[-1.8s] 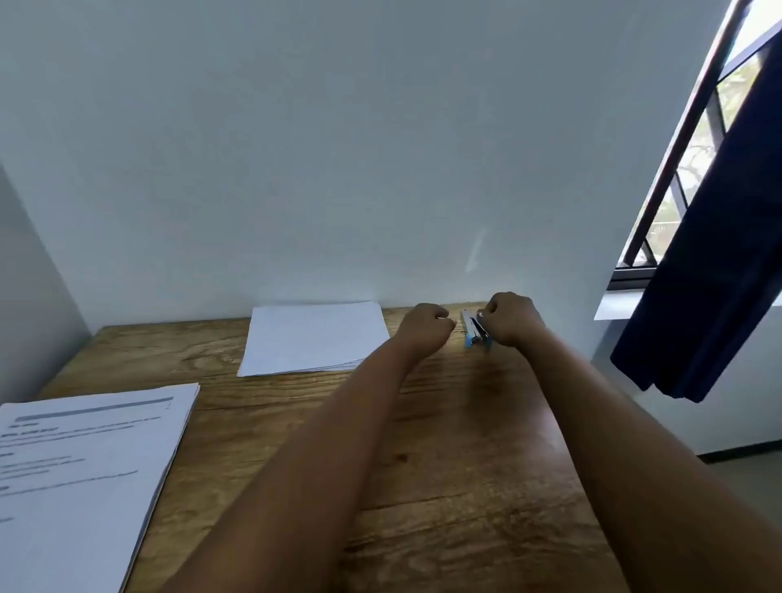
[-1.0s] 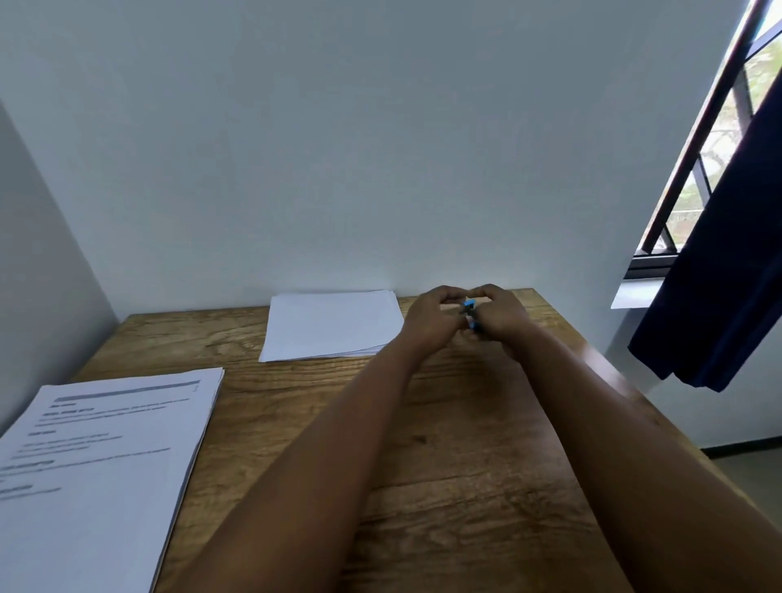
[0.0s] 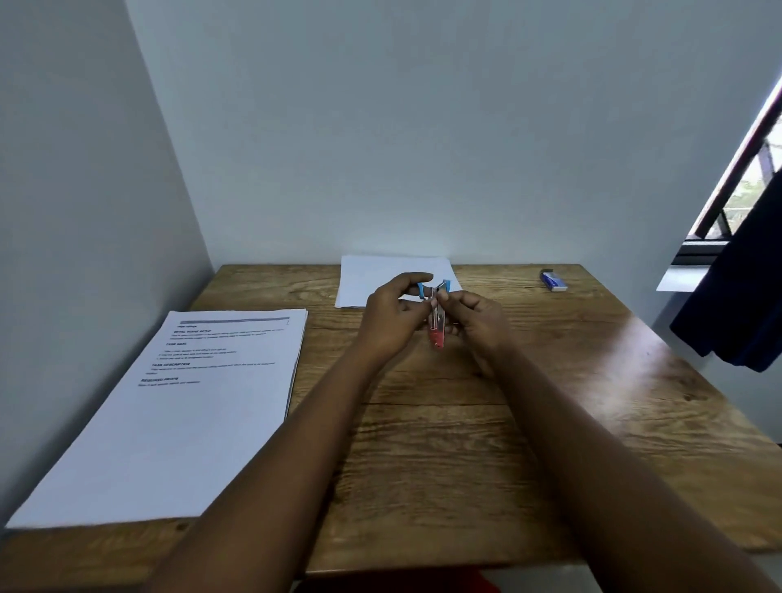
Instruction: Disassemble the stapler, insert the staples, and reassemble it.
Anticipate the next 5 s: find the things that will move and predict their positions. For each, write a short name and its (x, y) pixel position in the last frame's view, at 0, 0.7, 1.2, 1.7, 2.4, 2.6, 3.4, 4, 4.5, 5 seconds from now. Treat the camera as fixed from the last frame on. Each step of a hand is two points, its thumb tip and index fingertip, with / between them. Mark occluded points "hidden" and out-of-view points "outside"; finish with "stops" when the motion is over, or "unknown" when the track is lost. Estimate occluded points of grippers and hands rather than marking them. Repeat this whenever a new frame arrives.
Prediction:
small metal stapler with blue tips: (436, 313) (427, 340) (428, 340) (427, 322) (401, 365) (399, 366) (396, 375) (401, 377) (394, 377) (394, 378)
left hand: (433, 300)/(430, 278) (422, 314)/(427, 311) (411, 312)/(425, 315) (395, 307)/(381, 285) (422, 325)/(405, 306) (422, 323)/(410, 309) (427, 321)/(415, 317) (425, 325)/(420, 319) (423, 335)/(422, 316) (410, 349)/(424, 320)
right hand: (436, 294)/(428, 306) (424, 320)/(427, 328) (427, 319)/(431, 322) (507, 279)/(457, 299) (434, 313)/(430, 322) (436, 312)/(430, 321) (428, 319)/(427, 322) (428, 322)/(428, 319) (422, 326)/(424, 320) (422, 328)/(428, 325)

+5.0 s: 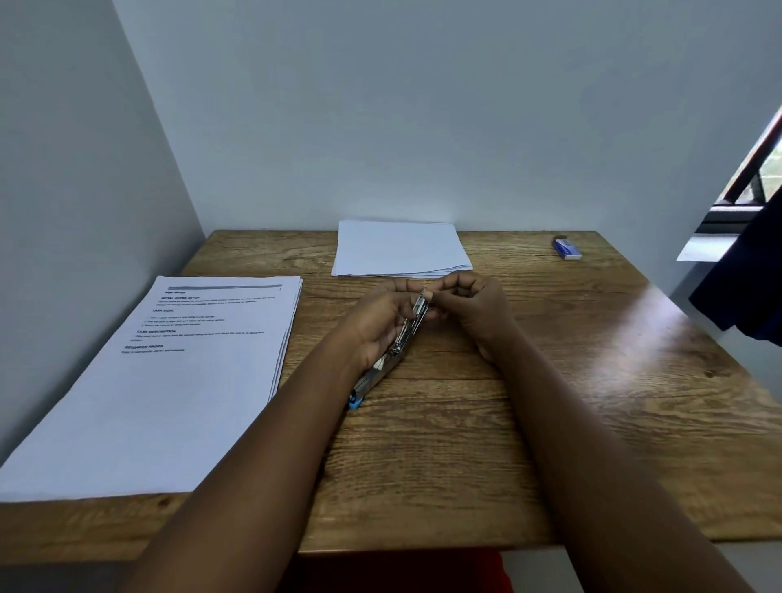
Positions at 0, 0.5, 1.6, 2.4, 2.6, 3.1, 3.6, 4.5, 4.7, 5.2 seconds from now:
small metal stapler with blue tips: (393, 350) (407, 339) (415, 335) (418, 331) (416, 331) (414, 330) (414, 331) (425, 280) (444, 292) (405, 295)
left hand: (410, 319)/(426, 288) (414, 308)/(436, 308) (428, 317)/(433, 311) (428, 313)/(435, 305) (426, 313)/(433, 307) (421, 312)/(424, 306) (422, 314)/(428, 309) (434, 284)/(437, 268) (451, 297)/(458, 276) (413, 265)/(422, 263)
right hand: (424, 297)/(430, 294) (438, 289)/(442, 287) (443, 281)/(447, 278) (446, 286)/(447, 274) (449, 280)/(441, 285) (431, 299)/(436, 291) (434, 299)/(435, 298) (452, 280)/(433, 282) (458, 287)/(444, 275) (458, 279)/(439, 288)

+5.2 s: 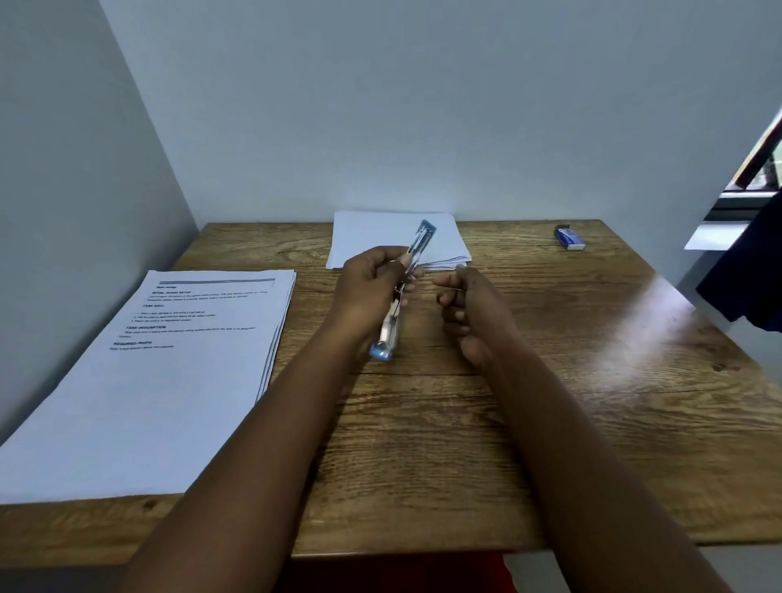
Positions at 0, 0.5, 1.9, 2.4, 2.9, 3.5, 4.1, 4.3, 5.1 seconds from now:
small metal stapler with blue tips: (401, 289) (391, 320) (441, 361) (417, 365) stops
small blue staple box: (569, 238) (569, 238) (569, 238) (569, 238) (569, 238) (569, 238) (572, 229) (571, 233) (434, 276)
left hand: (407, 257)/(416, 255) (412, 256)/(418, 284) (452, 371)/(452, 354) (476, 345)/(462, 351) (452, 314)/(460, 332) (528, 266)/(522, 264) (566, 250)/(580, 247) (569, 249)/(574, 241) (427, 273)/(438, 266)
right hand: (454, 272)/(435, 282) (434, 253)/(426, 273) (493, 261)/(486, 268) (478, 271)/(474, 285) (464, 278)/(470, 305) (541, 261)/(549, 269) (577, 242)/(583, 248) (573, 240)/(580, 252) (430, 278)/(446, 267)

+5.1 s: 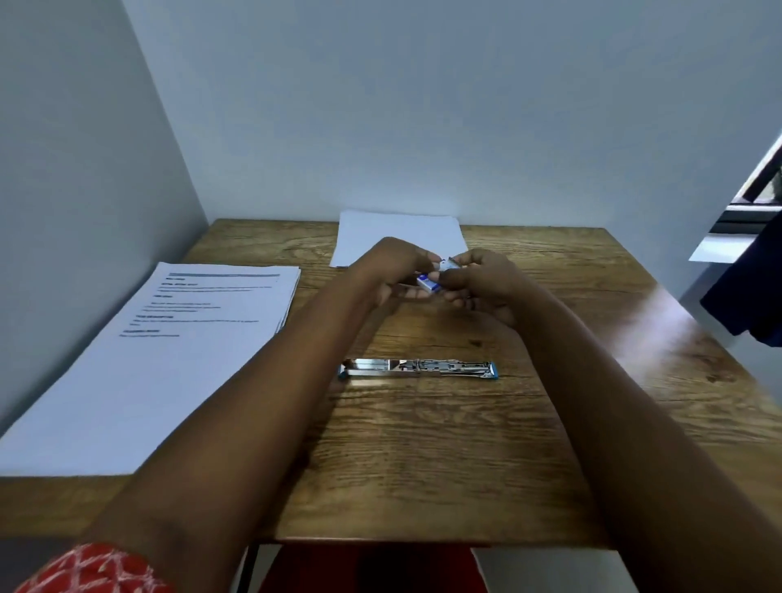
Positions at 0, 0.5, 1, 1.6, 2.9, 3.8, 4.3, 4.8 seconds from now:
small blue staple box: (434, 278) (404, 303) (399, 312) (400, 318) (400, 318) (400, 318) (402, 319) (390, 318)
strip of staples: hidden hidden hidden hidden hidden (434, 294) (471, 283) (473, 294)
left hand: (427, 274)/(439, 268) (422, 321)/(413, 294) (409, 333)/(410, 301) (419, 333)/(415, 300) (424, 332)/(414, 323) (425, 332)/(413, 323) (426, 333)/(415, 324) (406, 335)/(391, 313)
right hand: (430, 279)/(447, 269) (425, 297)/(433, 306) (454, 302)/(454, 306) (456, 310)/(461, 321) (442, 302)/(431, 295) (439, 292)/(450, 273) (473, 280)/(453, 274) (420, 335)/(428, 312)

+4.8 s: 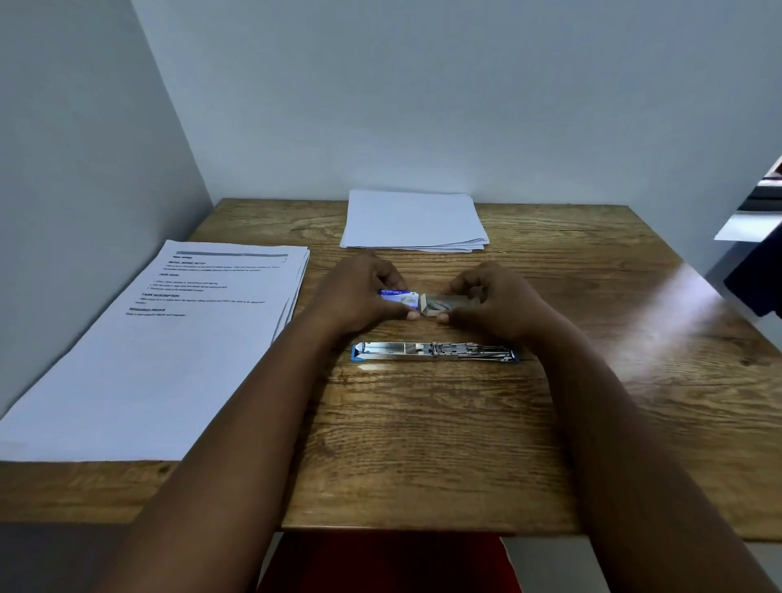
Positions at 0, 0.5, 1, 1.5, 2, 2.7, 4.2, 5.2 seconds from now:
small metal stapler with blue tips: (434, 351) (434, 351) (434, 351) (434, 351) (434, 351) (464, 352) (397, 334) (420, 304)
small blue staple box: (404, 300) (412, 302) (412, 304) (419, 305) (473, 303) (481, 313) stops
strip of staples: (492, 275) (494, 287) (496, 298) hidden hidden hidden hidden hidden
left hand: (421, 317)/(405, 295) (424, 313)/(416, 294) (410, 318)/(408, 292) (420, 319)/(417, 296) (467, 321)/(465, 291) (468, 353)/(466, 343) (443, 270)/(435, 284) (443, 305)/(439, 284)
right hand: (435, 318)/(444, 294) (433, 314)/(435, 294) (474, 277)/(481, 284) (442, 299)/(442, 287) (461, 322)/(467, 297) (488, 248)/(490, 268) (448, 260)/(444, 284) (476, 245)/(474, 268)

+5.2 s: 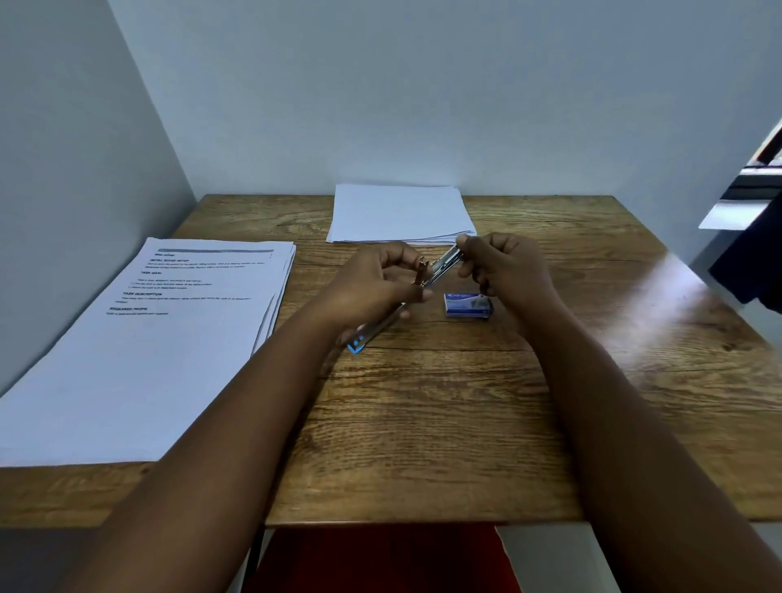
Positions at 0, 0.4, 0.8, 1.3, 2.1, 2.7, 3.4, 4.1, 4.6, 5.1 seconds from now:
small metal stapler with blue tips: (408, 297) (413, 267) (413, 273) (409, 276) (411, 276) (414, 271) (415, 285) (433, 256) (442, 257) (428, 295)
left hand: (431, 297)/(426, 277) (411, 282)/(400, 271) (412, 290)/(406, 276) (415, 291)/(414, 274) (415, 289)/(416, 276) (418, 287)/(412, 268) (404, 293)/(417, 286) (414, 277)/(415, 256) (423, 275)/(425, 258) (392, 317)/(409, 298)
right hand: (463, 237)/(461, 260) (489, 246)/(491, 239) (472, 245)/(474, 233) (439, 260)/(438, 249) (449, 258)/(439, 252) (478, 261)/(448, 256) (464, 249)/(445, 242) (438, 247)/(439, 237) (445, 248)/(448, 238) (425, 328)/(418, 284)

